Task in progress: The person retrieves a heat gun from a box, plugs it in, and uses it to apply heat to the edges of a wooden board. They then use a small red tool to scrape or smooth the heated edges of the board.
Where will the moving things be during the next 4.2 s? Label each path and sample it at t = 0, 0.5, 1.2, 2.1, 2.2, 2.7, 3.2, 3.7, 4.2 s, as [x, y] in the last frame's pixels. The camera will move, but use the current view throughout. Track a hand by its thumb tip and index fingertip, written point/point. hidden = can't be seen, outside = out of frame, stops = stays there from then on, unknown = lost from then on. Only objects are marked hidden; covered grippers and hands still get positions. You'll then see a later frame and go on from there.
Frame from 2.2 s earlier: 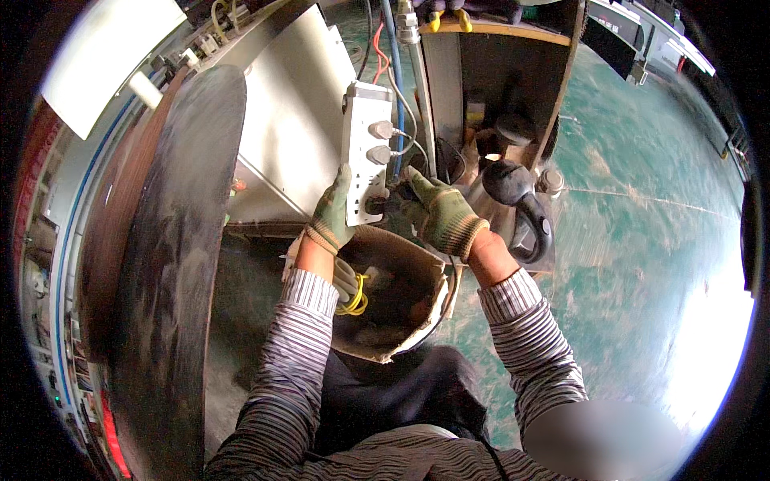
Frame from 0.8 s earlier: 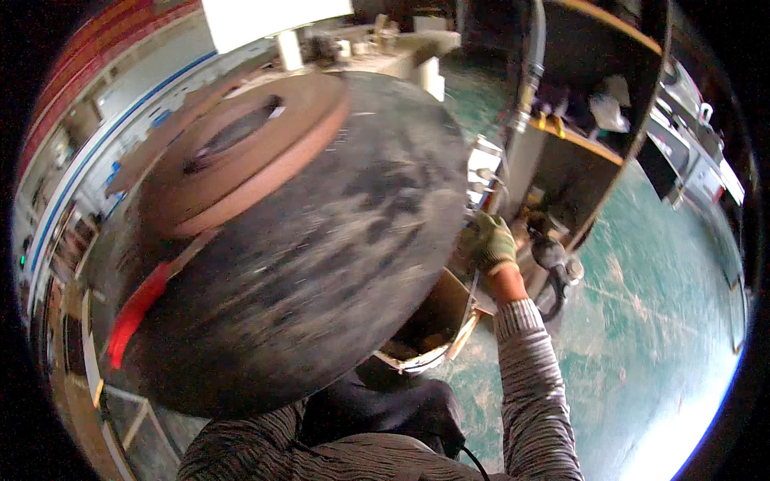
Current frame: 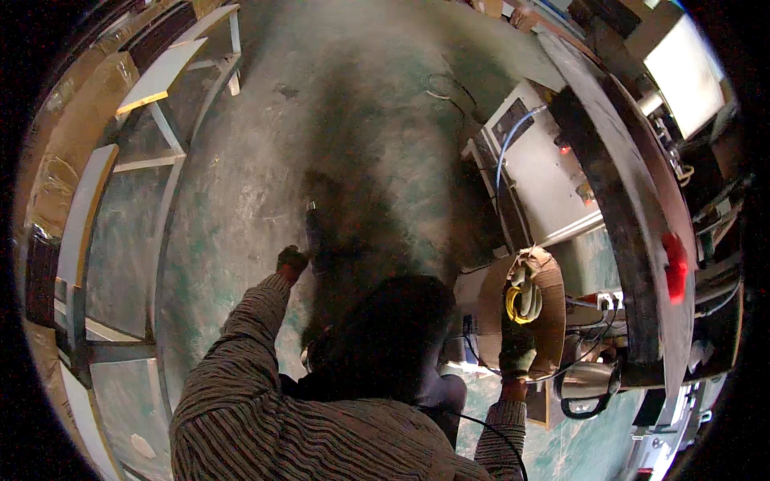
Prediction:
dark blue heat gun: [315, 234] [315, 231] [387, 161] [290, 33] outside outside [341, 1] outside outside
left hand: [308, 254]/[293, 251] [334, 244]/[324, 242] [366, 184]/[367, 180] [226, 47]/[256, 46] outside outside outside outside outside/[449, 1]
right hand: [504, 335]/[506, 327] [502, 334]/[507, 328] [394, 187]/[417, 159] [233, 217]/[292, 166] [209, 171]/[262, 129] outside [312, 39]/[338, 46] outside/[346, 5] outside

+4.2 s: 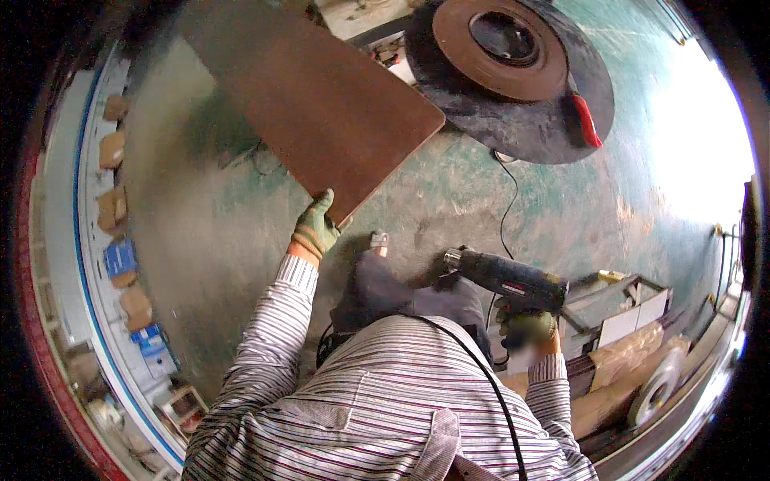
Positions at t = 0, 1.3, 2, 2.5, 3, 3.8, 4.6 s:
dark blue heat gun: [511, 283] [413, 291] [405, 290] [406, 288] [410, 287] stops
long brown wooden board: [313, 96] [327, 124] [338, 131] stops
left hand: [329, 190]/[333, 186] [307, 192]/[319, 198] [321, 200]/[333, 194] [323, 200]/[336, 196] [322, 199]/[335, 195] [322, 200]/[333, 196] [325, 205]/[336, 199]
right hand: [517, 323]/[506, 300] [400, 328]/[401, 302] [397, 331]/[397, 302] [396, 328]/[399, 298] [396, 327]/[398, 297] [391, 321]/[398, 292] [399, 327]/[398, 301]

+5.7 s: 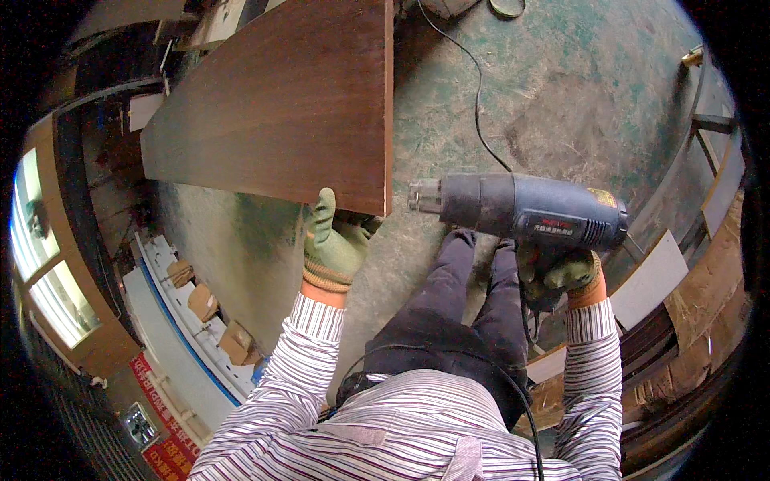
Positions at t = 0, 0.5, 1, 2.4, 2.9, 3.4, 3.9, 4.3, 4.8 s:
dark blue heat gun: [527, 213] [523, 220] [519, 227] [536, 223] [534, 212] [532, 223] [533, 206] [531, 210] [531, 222]
long brown wooden board: [294, 111] [288, 110] [290, 111] [264, 104] [279, 113] [285, 106] stops
left hand: [318, 190]/[343, 175] [316, 192]/[341, 175] [314, 190]/[340, 175] [295, 187]/[327, 166] [300, 190]/[328, 169] stops
right hand: [553, 272]/[527, 228] [552, 272]/[528, 230] [548, 303]/[522, 243] [562, 284]/[550, 232] [555, 282]/[542, 233] [564, 289]/[533, 241] [557, 285]/[535, 233] [556, 286]/[531, 239] [558, 293]/[529, 245]

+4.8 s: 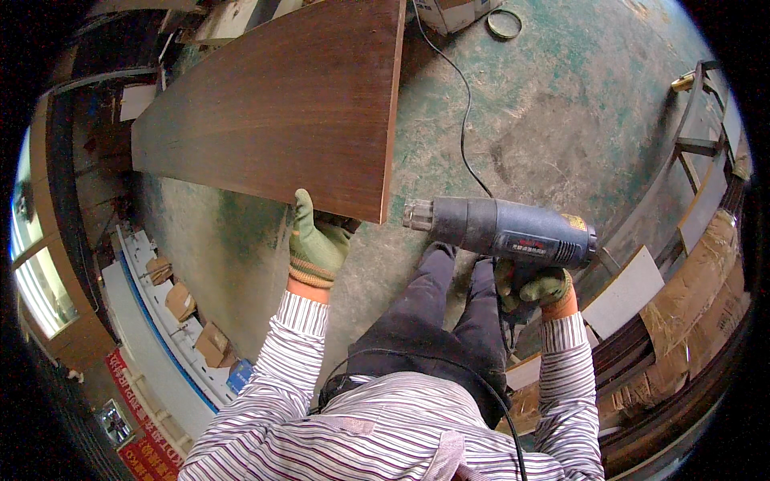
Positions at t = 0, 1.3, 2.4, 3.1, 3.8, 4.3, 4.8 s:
dark blue heat gun: [508, 233] [518, 228] [517, 218] [512, 234] [511, 226] [510, 229] [507, 236]

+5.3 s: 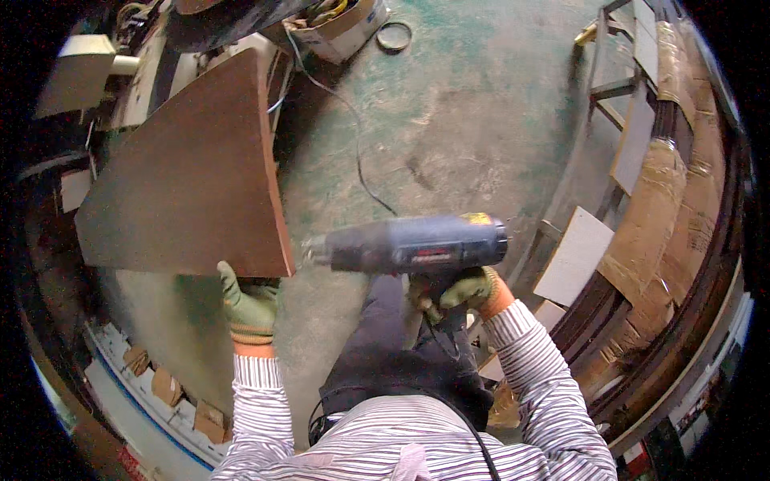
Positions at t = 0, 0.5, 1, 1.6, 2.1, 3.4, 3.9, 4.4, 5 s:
dark blue heat gun: [415, 247] [413, 248] [502, 183] [486, 175] [468, 174] stops
long brown wooden board: [199, 186] [198, 183] [190, 184] [199, 178] [207, 173] [230, 173] [228, 169] stops
left hand: [220, 265]/[240, 241] [220, 265]/[239, 244] [215, 278]/[229, 253] [216, 261]/[230, 244] [227, 264]/[244, 237] [290, 232]/[312, 222] [294, 231]/[321, 236] [290, 235]/[308, 211] [293, 236]/[312, 221]
right hand: [444, 304]/[419, 273] [447, 309]/[415, 283] [494, 210]/[485, 184] [480, 176]/[477, 170] [456, 196]/[456, 190] [306, 250]/[327, 211] [310, 251]/[327, 211] [297, 259]/[324, 200] [301, 256]/[318, 203]

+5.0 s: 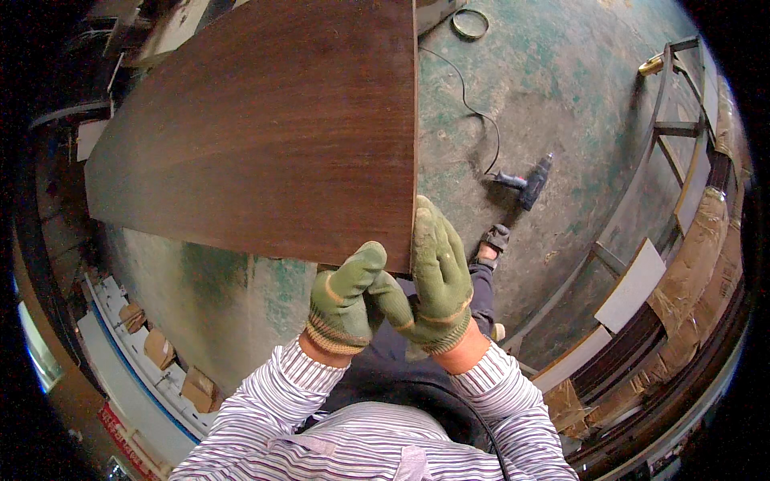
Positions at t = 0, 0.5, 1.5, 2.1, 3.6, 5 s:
dark blue heat gun: [533, 183] [533, 183] [533, 183] [533, 183] [533, 183] [575, 198]
long brown wooden board: [277, 138] [279, 145] [276, 155] [275, 156] [270, 116] [274, 95]
left hand: [376, 249]/[392, 227] [365, 253]/[384, 232] [372, 252]/[387, 223] [383, 253]/[390, 218] [354, 225]/[376, 191] [303, 197]/[330, 183]
right hand: [379, 275]/[420, 208] [427, 241]/[404, 226] [395, 293]/[430, 225] [402, 275]/[423, 225] [383, 268]/[425, 169] [547, 223]/[548, 218]

